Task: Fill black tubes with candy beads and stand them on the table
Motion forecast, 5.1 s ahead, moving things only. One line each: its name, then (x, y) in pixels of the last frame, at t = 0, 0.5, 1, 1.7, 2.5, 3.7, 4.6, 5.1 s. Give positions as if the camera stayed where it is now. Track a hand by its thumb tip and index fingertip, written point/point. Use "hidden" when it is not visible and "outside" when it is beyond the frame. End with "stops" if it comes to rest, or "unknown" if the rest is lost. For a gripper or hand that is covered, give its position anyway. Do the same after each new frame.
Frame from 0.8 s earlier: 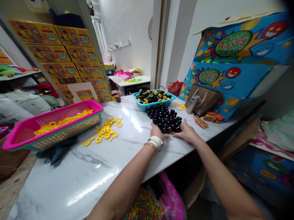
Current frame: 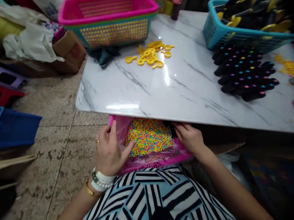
black tube: hidden (144, 138) (138, 143) (179, 101) (153, 138) (185, 95) stops
black tube: hidden hidden hidden hidden hidden hidden (145, 142) (148, 147)
left hand: (132, 140)/(117, 119) (115, 140)/(113, 129) (121, 150)/(109, 131) (120, 142)/(121, 139) (120, 143)/(122, 142) (121, 142)/(121, 139) (122, 143)/(122, 137) (121, 142)/(120, 135)
right hand: (177, 129)/(172, 123) (147, 140)/(143, 136) (140, 145)/(135, 140) (175, 107)/(180, 100) (160, 139)/(150, 133) (182, 139)/(179, 134) (148, 145)/(141, 140) (150, 149)/(146, 143)

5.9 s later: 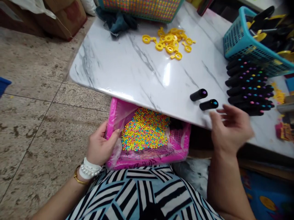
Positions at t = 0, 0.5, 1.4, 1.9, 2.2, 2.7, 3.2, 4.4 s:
black tube: hidden hidden (140, 143) (141, 143) (145, 145) (231, 123) (224, 114) (224, 114)
right hand: (213, 114)/(224, 108) (175, 132)/(172, 124) (141, 148)/(135, 141) (143, 145)/(138, 140) (145, 148)/(140, 141) (219, 123)/(237, 117) (181, 130)/(186, 127) (150, 141)/(145, 135)

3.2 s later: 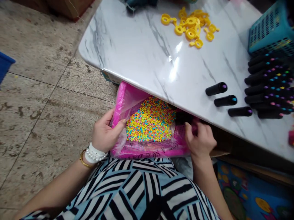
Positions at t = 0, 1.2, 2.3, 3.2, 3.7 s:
black tube: hidden (153, 131) (214, 104) stops
black tube: hidden hidden hidden (157, 132) (142, 134)
right hand: (188, 125)/(194, 123) (155, 134)/(151, 127) (206, 116)/(206, 122) (162, 135)/(166, 131) (148, 136)/(142, 131)

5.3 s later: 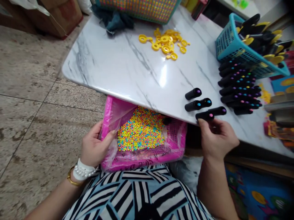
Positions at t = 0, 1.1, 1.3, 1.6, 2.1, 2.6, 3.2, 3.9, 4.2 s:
pink basket of candy beads: (143, 134) (146, 131) (145, 130) (145, 131) (146, 131) (145, 131) (163, 125) stops
black tube: (193, 94) (193, 94) (193, 94) (193, 94) (193, 94) (193, 94) (193, 94) (206, 87) (210, 87)
black tube: (205, 103) (205, 103) (205, 103) (205, 103) (205, 103) (205, 103) (205, 103) (210, 94) (215, 94)
black tube: (193, 106) (193, 106) (193, 106) (193, 106) (193, 106) (193, 106) (193, 106) (204, 95) (206, 96)
black tube: (205, 116) (204, 112) (204, 112) (204, 112) (204, 112) (204, 112) (204, 112) (210, 102) (214, 102)
black tube: hidden (144, 143) (139, 143) (146, 144) (137, 143) (143, 143) (214, 125) (217, 107) (221, 108)
left hand: (115, 131)/(112, 121) (114, 134)/(111, 121) (114, 134)/(111, 120) (114, 133)/(111, 120) (114, 133)/(111, 120) (114, 133)/(110, 120) (157, 119)/(162, 86) (200, 110)/(208, 80) (210, 93)/(205, 72)
right hand: (202, 119)/(207, 120) (147, 145)/(142, 140) (143, 146)/(138, 141) (148, 147)/(145, 140) (140, 145)/(135, 142) (145, 146)/(143, 139) (207, 128)/(212, 124) (209, 112)/(225, 100) (233, 117)/(234, 109)

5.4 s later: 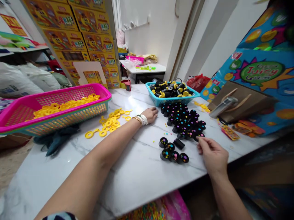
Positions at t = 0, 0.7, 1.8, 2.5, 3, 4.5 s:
black tube: (179, 144) (179, 144) (179, 144) (177, 146) hidden (156, 117)
left hand: (156, 115)/(159, 113) (160, 120)/(161, 120) (155, 164)/(155, 158) (163, 169)/(159, 150) (182, 145)/(172, 137) (162, 130)/(154, 117)
right hand: (200, 139)/(197, 138) (194, 147)/(187, 143) (189, 149)/(183, 141) (181, 147)/(180, 145) (186, 146)/(179, 145) (197, 145)/(188, 142)

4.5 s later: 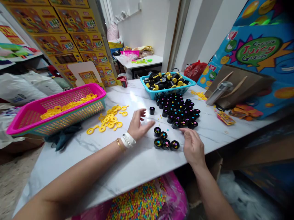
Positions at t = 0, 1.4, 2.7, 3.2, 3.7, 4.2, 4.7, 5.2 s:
small bunch of black tubes: hidden hidden hidden hidden (148, 124) (147, 121) (142, 117) (142, 116)

